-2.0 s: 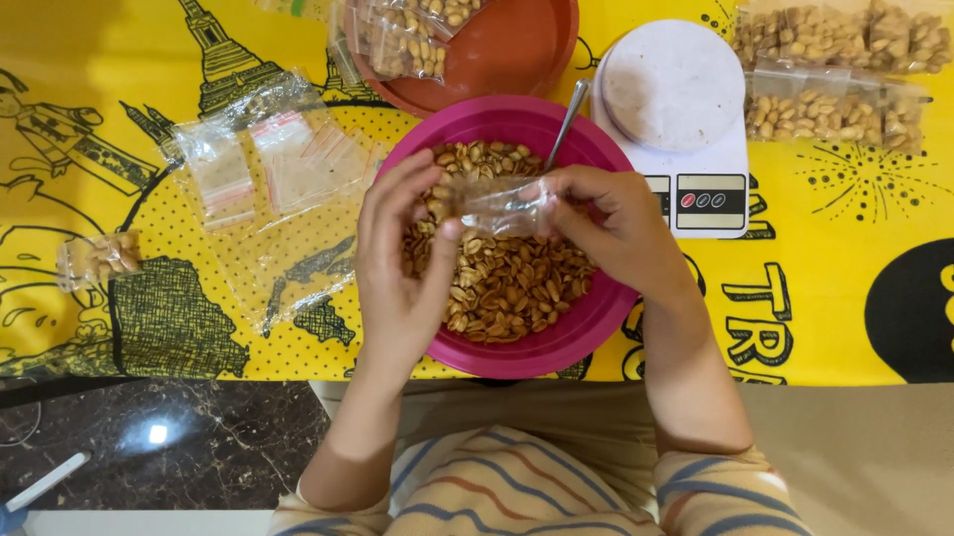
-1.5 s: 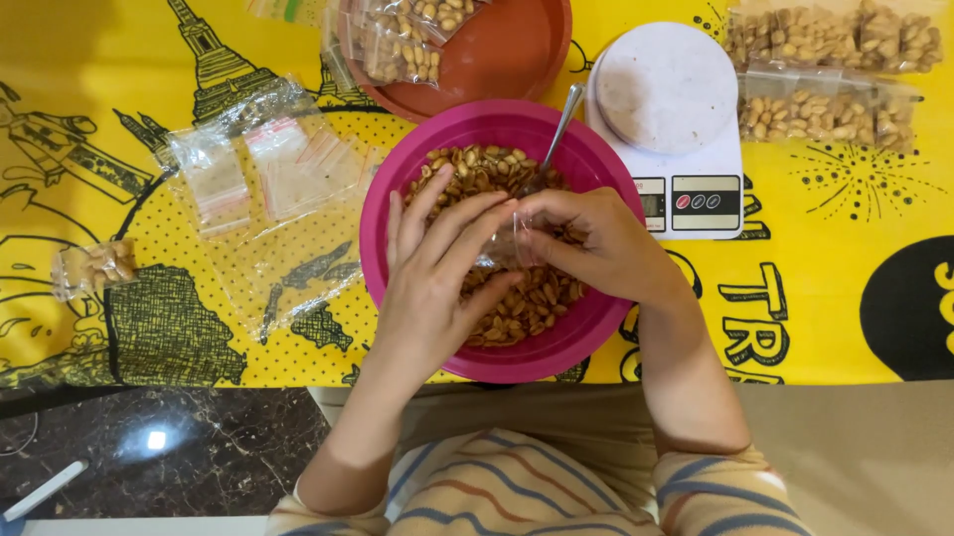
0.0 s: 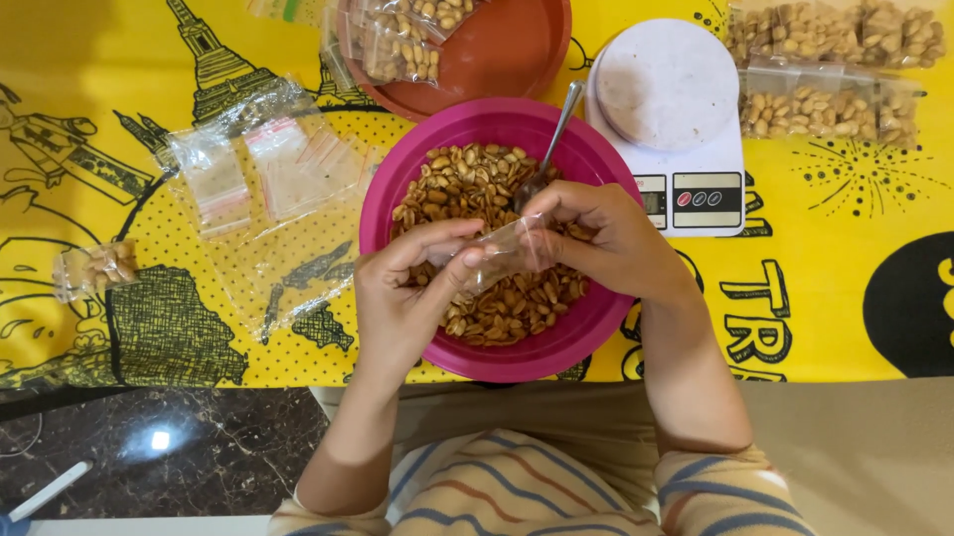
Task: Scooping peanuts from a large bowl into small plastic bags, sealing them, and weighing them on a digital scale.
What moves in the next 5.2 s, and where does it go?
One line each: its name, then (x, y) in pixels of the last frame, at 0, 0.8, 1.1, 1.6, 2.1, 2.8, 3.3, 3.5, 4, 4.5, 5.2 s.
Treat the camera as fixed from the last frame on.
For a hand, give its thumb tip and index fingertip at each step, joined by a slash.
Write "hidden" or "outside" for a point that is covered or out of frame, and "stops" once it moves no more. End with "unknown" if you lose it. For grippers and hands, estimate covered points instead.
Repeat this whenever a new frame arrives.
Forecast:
small clear zip bag: (498, 250) (500, 237) (507, 256) (504, 262) (503, 263) (431, 240) (418, 234) (423, 233) (428, 235) stops
metal spoon: (552, 144) (552, 144) (552, 144) (552, 144) (552, 144) (552, 144) (587, 140) (580, 133) (568, 147) (552, 153) (546, 157)
left hand: (483, 255)/(481, 226) (494, 249)/(489, 201) (532, 288)/(519, 219) (535, 288)/(518, 232) (538, 292)/(517, 229) (442, 248)/(436, 201) (430, 239)/(422, 194) (440, 239)/(429, 195) (446, 236)/(433, 195) stops
right hand: (522, 241)/(514, 233) (528, 232)/(512, 219) (522, 259)/(509, 235) (515, 276)/(504, 240) (515, 257)/(513, 253) (569, 126)/(580, 50) (618, 104)/(634, 102) (601, 124)/(603, 132) (572, 139)/(567, 148) (576, 129)/(558, 139) (556, 156)/(549, 159)

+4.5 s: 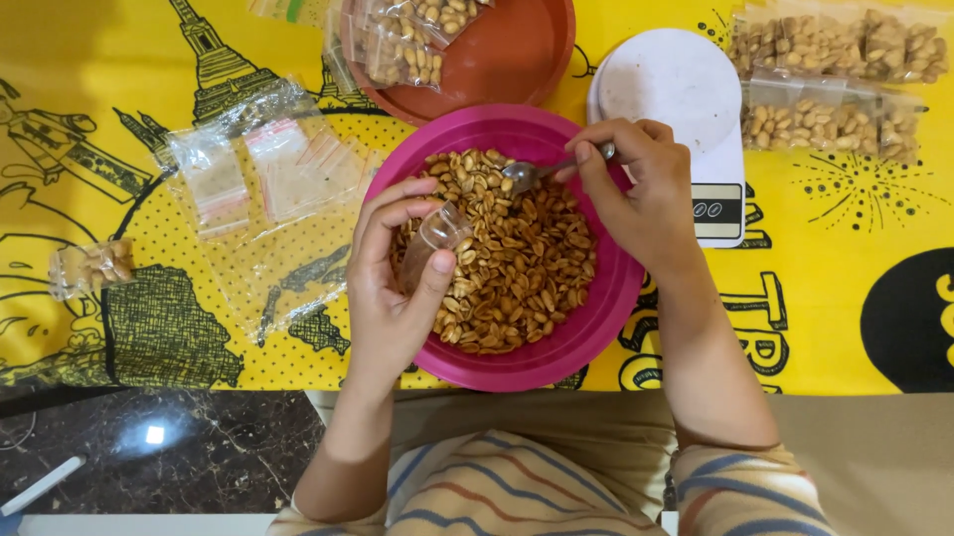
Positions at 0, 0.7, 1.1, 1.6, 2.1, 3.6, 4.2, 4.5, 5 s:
metal spoon: (556, 167) (549, 170) (571, 160) (568, 159) (559, 169) (542, 180) (559, 160) (568, 169) (550, 178)
right hand: (580, 141)/(562, 150) (559, 167)/(551, 170) (606, 128)/(582, 151) (606, 126)/(583, 146) (581, 143)/(563, 163) (555, 159)/(544, 171) (594, 131)/(571, 146) (600, 138)/(581, 156) (574, 159)/(559, 179)

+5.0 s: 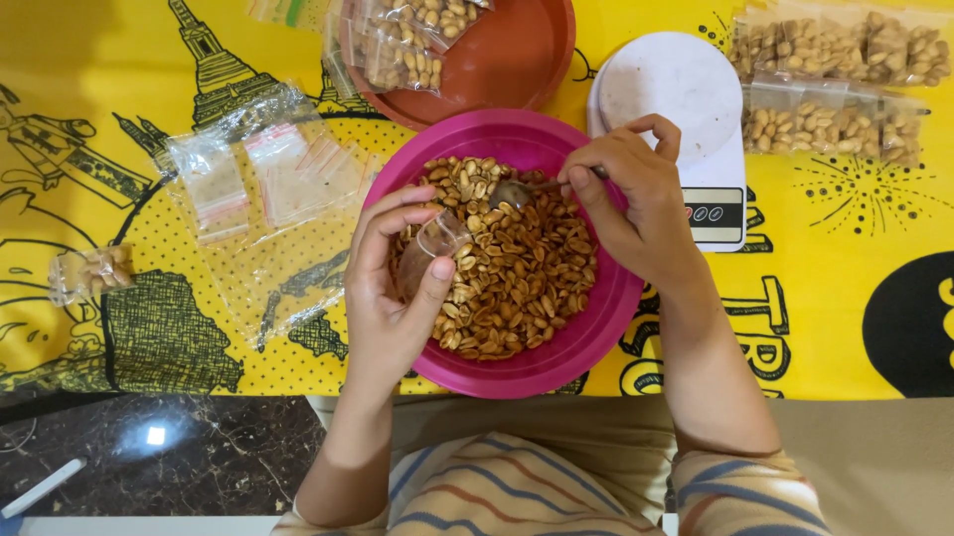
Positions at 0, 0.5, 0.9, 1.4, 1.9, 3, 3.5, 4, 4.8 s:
metal spoon: (549, 185) (561, 186) (544, 187) (549, 185) (562, 170) (523, 182) (526, 185) (533, 181) (559, 218)
left hand: (449, 251)/(437, 210) (448, 251)/(435, 210) (451, 251)/(438, 210) (451, 252)/(438, 210) (452, 251)/(437, 210) (451, 251)/(438, 210) (452, 252)/(440, 211) (454, 252)/(439, 211) (485, 258)/(460, 209)
right hand: (573, 164)/(558, 184) (595, 156)/(576, 177) (566, 164)/(553, 183) (568, 154)/(553, 176) (598, 134)/(581, 158) (553, 176)/(536, 172) (556, 176)/(538, 176) (562, 165)/(540, 167) (608, 217)/(587, 216)

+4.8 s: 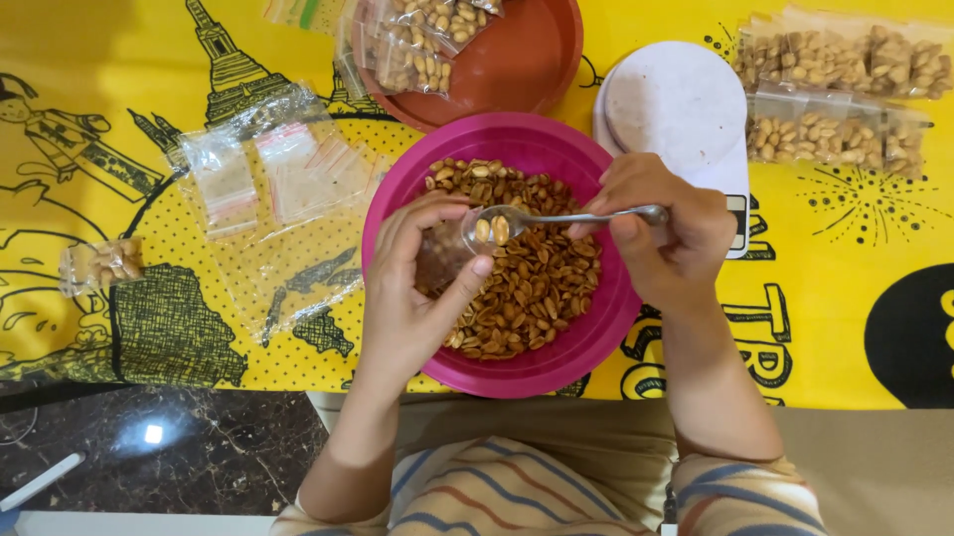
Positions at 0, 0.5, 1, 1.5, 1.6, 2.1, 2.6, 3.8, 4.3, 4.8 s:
metal spoon: (563, 219) (558, 224) (564, 215) (596, 182) (585, 182) (563, 199) (572, 190) (590, 200) (575, 211) (562, 225)
left hand: (490, 257)/(466, 209) (495, 273)/(474, 227) (467, 256)/(488, 226) (468, 249)/(449, 188) (464, 249)/(445, 187) (462, 247)/(447, 188) (468, 250)/(453, 191) stops
right hand: (612, 218)/(592, 217) (622, 226)/(592, 223) (623, 206)/(592, 206) (651, 145)/(622, 161) (619, 151)/(591, 164) (586, 159)/(562, 187) (606, 144)/(580, 168) (618, 143)/(599, 181) (591, 156)/(574, 189) (568, 180)/(559, 206)

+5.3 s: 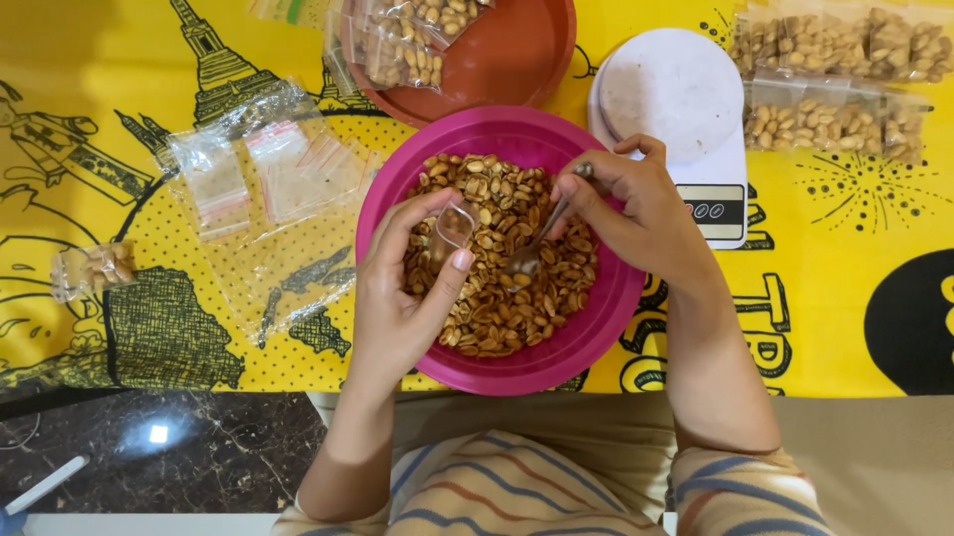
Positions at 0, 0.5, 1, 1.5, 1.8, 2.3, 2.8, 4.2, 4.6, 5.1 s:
small clear zip bag: (449, 235) (451, 236) (452, 237) (453, 238) (458, 244) (468, 250) (446, 233) (445, 229) (454, 234) (457, 235)
metal spoon: (550, 222) (549, 224) (547, 223) (553, 218) (568, 193) (592, 185) (597, 171) (552, 180) (588, 159) (567, 196)
left hand: (464, 250)/(447, 192) (465, 253)/(450, 196) (467, 253)/(453, 195) (469, 253)/(452, 192) (482, 261)/(468, 204) (496, 271)/(483, 213) (461, 246)/(451, 192) (461, 244)/(450, 188) (475, 251)/(458, 198) (477, 253)/(464, 198)
right hand: (556, 177)/(545, 203) (558, 182)/(545, 197) (562, 176)/(547, 194) (574, 171)/(554, 181) (606, 139)/(583, 151) (674, 140)/(639, 152) (691, 150)/(643, 155) (592, 139)/(569, 136) (666, 118)/(634, 130) (629, 186)/(602, 183)

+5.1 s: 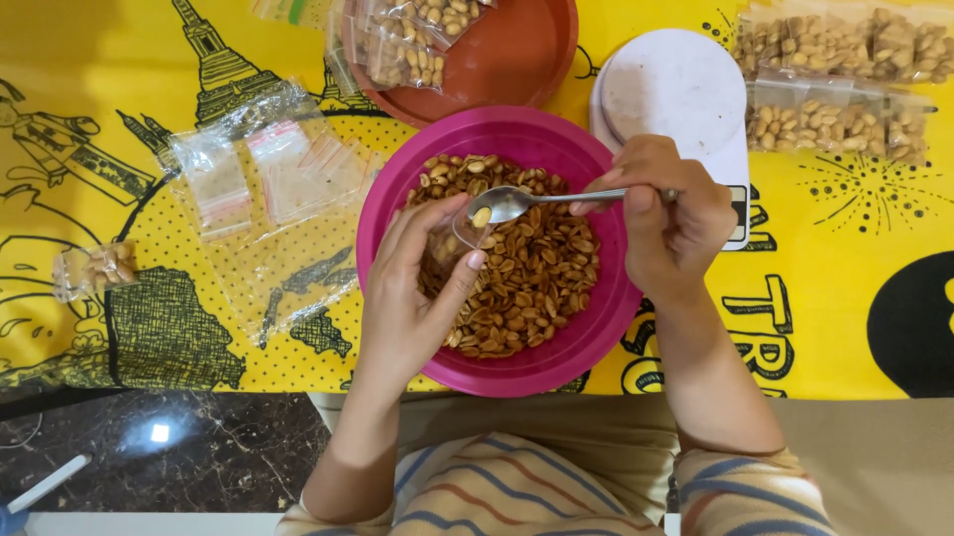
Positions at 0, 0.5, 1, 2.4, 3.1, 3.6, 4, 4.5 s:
metal spoon: (569, 198) (600, 171) (593, 172) (560, 178) (544, 186) (551, 184) (545, 190) (541, 195)
right hand: (632, 189)/(604, 185) (660, 139)/(630, 145) (620, 136)/(600, 149) (584, 148)/(565, 166) (568, 158)/(550, 176) (586, 142)/(560, 166) (570, 155)/(550, 178) (559, 163)/(545, 185)

